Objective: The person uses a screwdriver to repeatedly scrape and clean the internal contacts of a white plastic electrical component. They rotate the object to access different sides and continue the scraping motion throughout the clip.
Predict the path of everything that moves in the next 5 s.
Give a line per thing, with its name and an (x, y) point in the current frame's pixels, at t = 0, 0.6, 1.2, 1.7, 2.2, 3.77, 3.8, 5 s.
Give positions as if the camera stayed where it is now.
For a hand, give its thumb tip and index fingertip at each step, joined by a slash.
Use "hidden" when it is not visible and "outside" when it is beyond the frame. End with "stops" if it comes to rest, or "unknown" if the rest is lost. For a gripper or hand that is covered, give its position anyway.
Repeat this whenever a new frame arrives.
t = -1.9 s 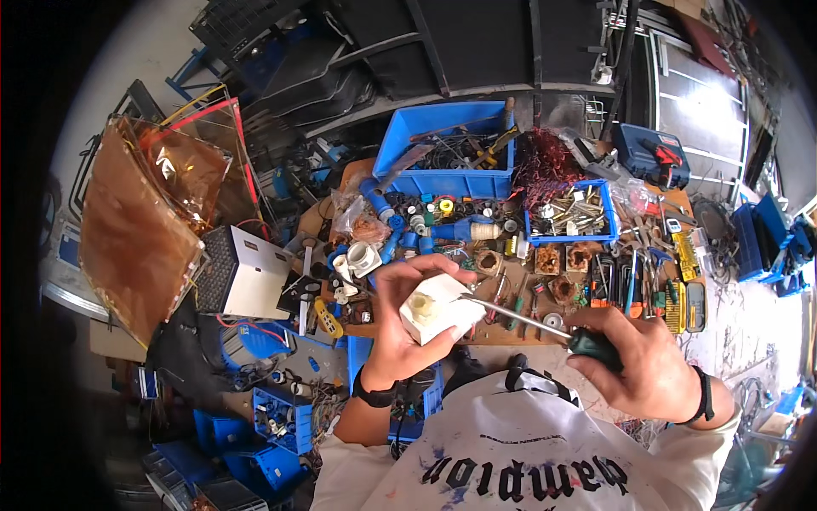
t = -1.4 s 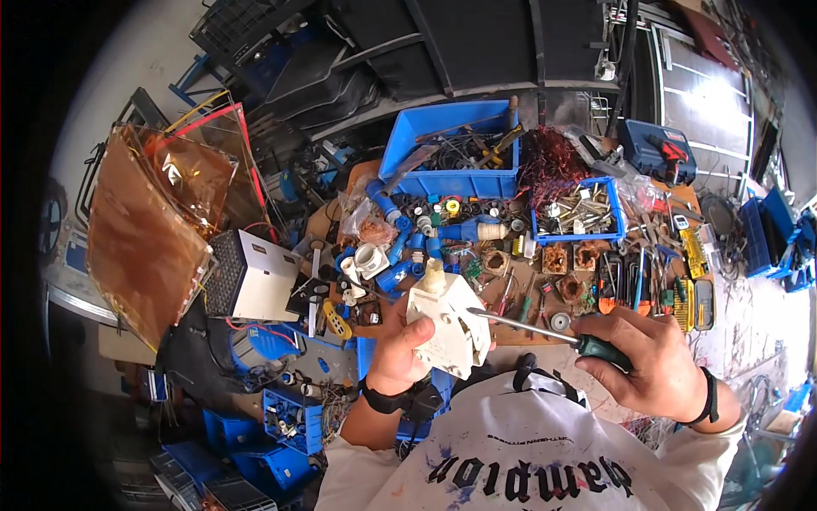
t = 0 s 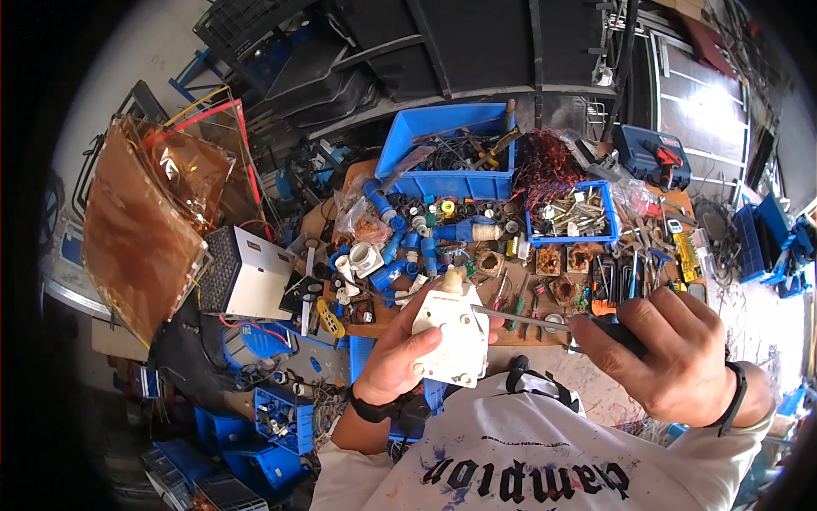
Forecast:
white plastic electrical plug housing: (451, 333) (439, 338) (436, 337) (437, 336) (436, 325) (452, 315) (452, 314) (464, 310)
green-handled screwdriver: (571, 328) (573, 326) (569, 322) (563, 319) (552, 312) (553, 298) (554, 298) (568, 286)
left hand: (438, 331)/(461, 274) (399, 290)/(473, 281) (403, 285)/(472, 285) (411, 287)/(473, 284) (419, 281)/(473, 274) (424, 276)/(476, 265) (425, 276)/(477, 265) (449, 274)/(502, 273)
right hand: (615, 353)/(589, 325) (618, 345)/(590, 326) (612, 344)/(586, 318) (610, 338)/(589, 315) (573, 340)/(566, 315) (570, 321)/(560, 300) (571, 319)/(561, 299) (595, 306)/(581, 284)

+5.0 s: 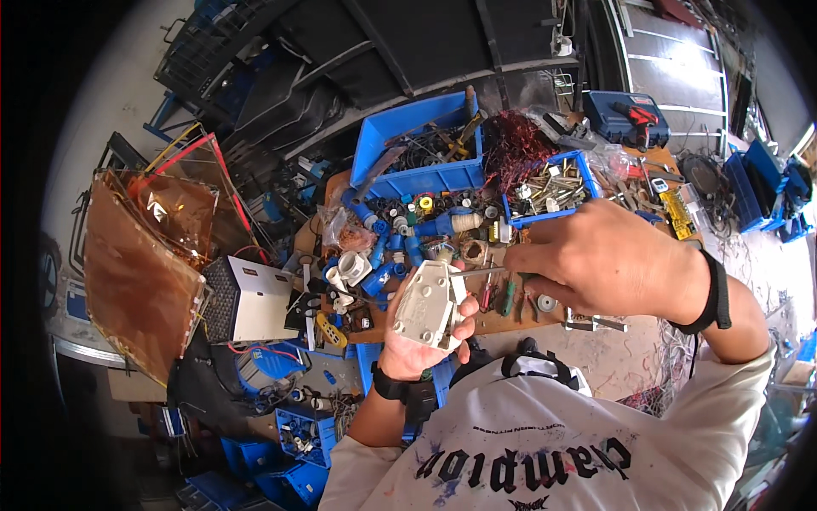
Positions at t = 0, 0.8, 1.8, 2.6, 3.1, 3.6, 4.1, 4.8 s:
white plastic electrical plug housing: (429, 305) (433, 325) (420, 366) (416, 344) (438, 325) (444, 324) (432, 316) (415, 313)
green-handled screwdriver: (516, 267) (521, 283) (527, 348) (524, 338) (537, 280) (548, 281) (526, 278) (523, 319)
left hand: (410, 272)/(460, 263) (405, 287)/(459, 279) (365, 381)/(422, 312) (404, 375)/(429, 299) (413, 332)/(438, 277) (411, 317)/(445, 273) (368, 289)/(437, 270) (352, 294)/(414, 269)
right hand: (549, 284)/(529, 263) (547, 297)/(532, 284) (579, 347)/(532, 343) (563, 357)/(526, 326) (569, 298)/(544, 270) (579, 299)/(555, 277) (553, 294)/(528, 270) (557, 337)/(531, 310)

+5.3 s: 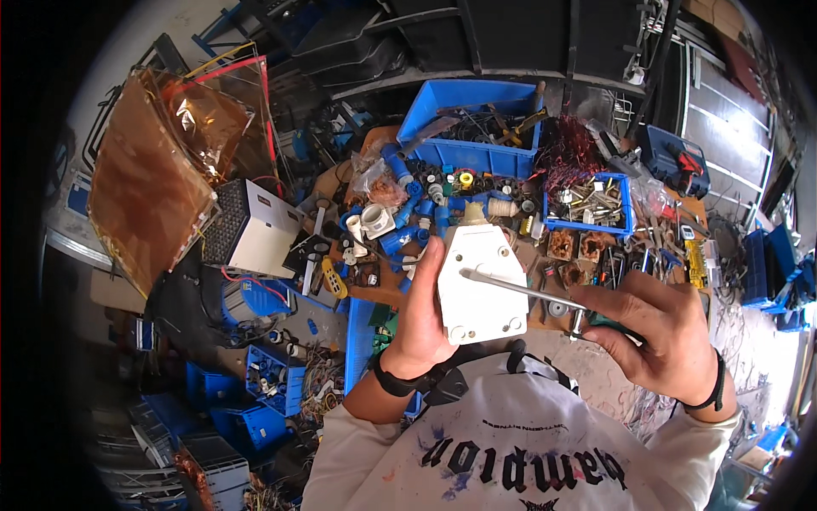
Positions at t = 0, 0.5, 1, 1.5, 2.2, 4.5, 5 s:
white plastic electrical plug housing: (481, 281) (492, 280) (480, 256) (465, 250) (477, 253) (491, 279) (492, 266)
green-handled screwdriver: (569, 304) (569, 304) (550, 280) (567, 300) (551, 292) (599, 304) (627, 311)
left hand: (422, 236)/(498, 235) (440, 243)/(495, 236) (425, 228)/(486, 222) (406, 223)/(472, 215) (421, 230)/(488, 223) (474, 242)/(545, 241) (454, 242)/(518, 230)
right hand: (594, 336)/(586, 293) (608, 336)/(594, 298) (582, 315)/(566, 269) (589, 332)/(584, 296) (568, 320)/(564, 285) (616, 329)/(616, 305) (645, 340)/(646, 307)

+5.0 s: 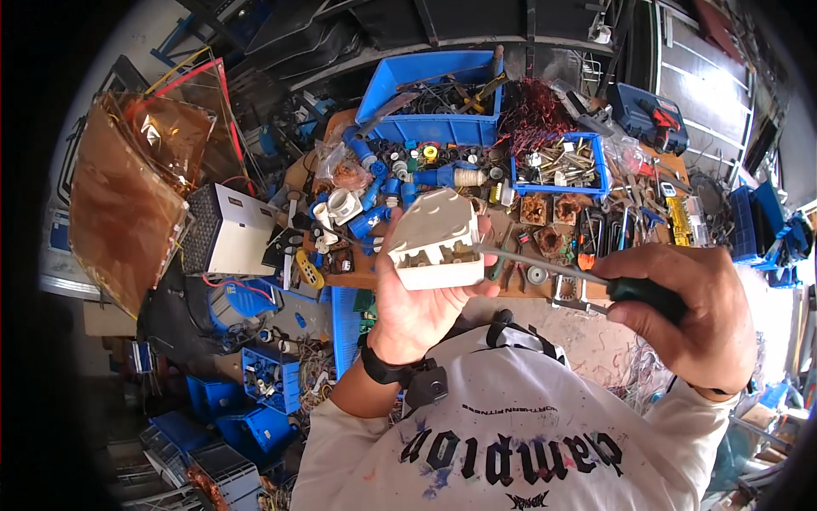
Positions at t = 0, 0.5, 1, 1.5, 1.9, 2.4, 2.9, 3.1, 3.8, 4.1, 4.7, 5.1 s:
white plastic electrical plug housing: (437, 239) (434, 220) (424, 206) (414, 205) (418, 208) (399, 190) (385, 195) (380, 204) (377, 199) (378, 197) (381, 192) (380, 189)
green-handled screwdriver: (590, 277) (559, 270) (507, 258) (488, 262) (489, 260) (451, 239) (429, 234) (416, 240) (394, 232) (391, 229) (400, 215) (394, 222)
left hand: (393, 218)/(461, 197) (373, 198)/(433, 175) (364, 185)/(412, 165) (362, 187)/(406, 165) (365, 188)/(404, 161) (360, 167)/(396, 160) (357, 175)/(384, 172) (362, 181)/(383, 180) (365, 180)/(382, 181) (361, 178)/(380, 181) (363, 171)/(387, 175) (362, 172)/(385, 174)
right hand: (615, 311)/(612, 272) (588, 304)/(585, 268) (526, 289)/(522, 252) (495, 287)/(493, 259) (499, 280)/(487, 260) (457, 245)/(443, 236) (433, 237)/(421, 235) (416, 233)/(408, 232) (395, 231)/(390, 229) (391, 228)/(387, 228) (399, 213)/(394, 215) (392, 221)/(390, 221)

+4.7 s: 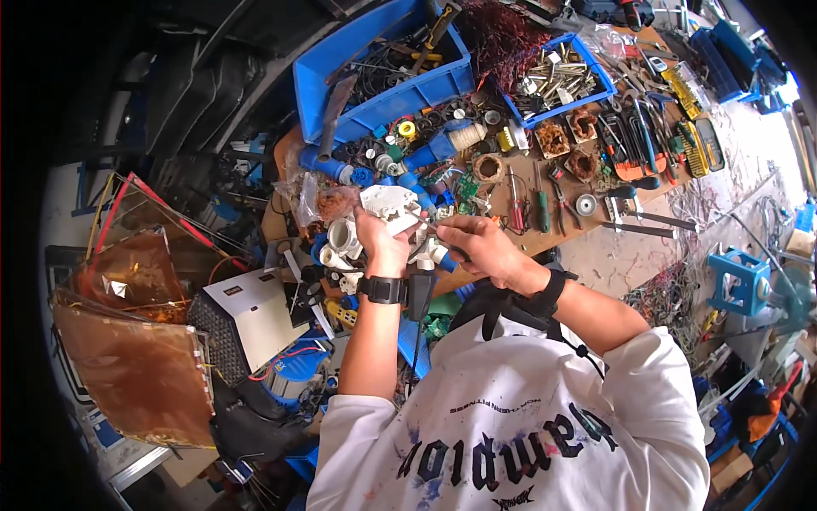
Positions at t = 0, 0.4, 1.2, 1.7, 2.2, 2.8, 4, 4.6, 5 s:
white plastic electrical plug housing: (391, 208) (388, 205) (301, 227) (289, 261) (278, 254) (274, 234) (314, 287) (336, 251) (336, 226)
green-handled screwdriver: (440, 230) (435, 240) (502, 228) (418, 323) (391, 316) (397, 310) (431, 368) (412, 330) (410, 283)
left hand: (356, 197)/(385, 185) (355, 198)/(382, 185) (291, 233)/(280, 203) (283, 283)/(261, 247) (287, 272)/(254, 255) (256, 250)/(255, 219) (257, 322)/(284, 243) (263, 237)/(295, 207) (266, 221)/(302, 195)
right hand: (439, 230)/(432, 233) (434, 241)/(428, 239) (527, 242)/(506, 238) (486, 358)/(432, 314) (457, 352)/(400, 309) (461, 348)/(410, 301) (497, 403)/(426, 357) (450, 372)/(439, 314) (425, 315)/(427, 276)

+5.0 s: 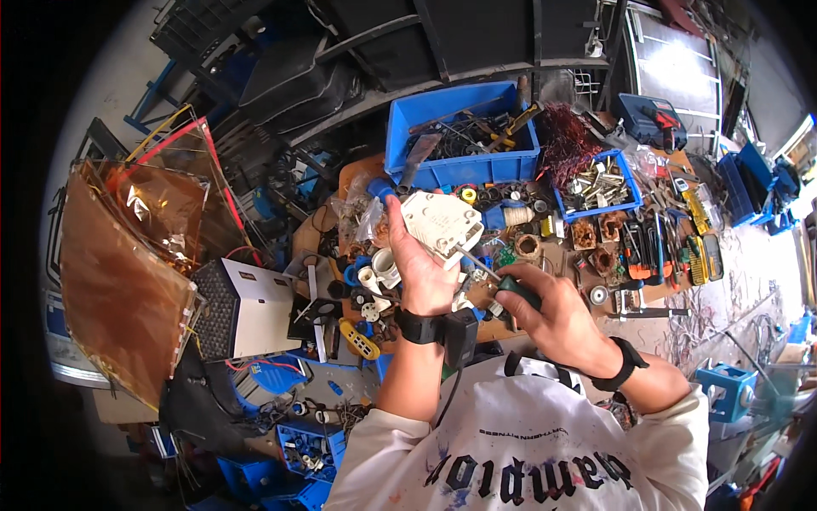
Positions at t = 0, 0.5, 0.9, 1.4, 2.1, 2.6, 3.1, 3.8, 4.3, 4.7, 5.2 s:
white plastic electrical plug housing: (440, 226) (437, 221) (440, 218) (434, 221) (415, 222) (424, 222) (422, 219) (432, 223) (442, 239) (444, 245) (443, 238)
green-handled screwdriver: (495, 276) (500, 267) (503, 258) (501, 254) (509, 273) (496, 262) (487, 243) (497, 244) (510, 246) (510, 242) (506, 236)
left hand: (386, 198)/(425, 193) (379, 204)/(415, 187) (386, 203)/(422, 194) (384, 207)/(412, 196) (357, 211)/(390, 190) (388, 211)/(389, 201) (416, 215)/(392, 200) (460, 238)/(442, 206) (465, 251)/(449, 220) stops
right hand: (503, 299)/(506, 277) (508, 289)/(507, 274) (513, 279)/(514, 274) (512, 268)/(510, 254) (529, 303)/(530, 273) (513, 284)/(516, 268) (497, 259)/(501, 248) (506, 269)/(508, 247) (529, 266)/(523, 240) (533, 259)/(527, 238) (532, 246)/(515, 226)

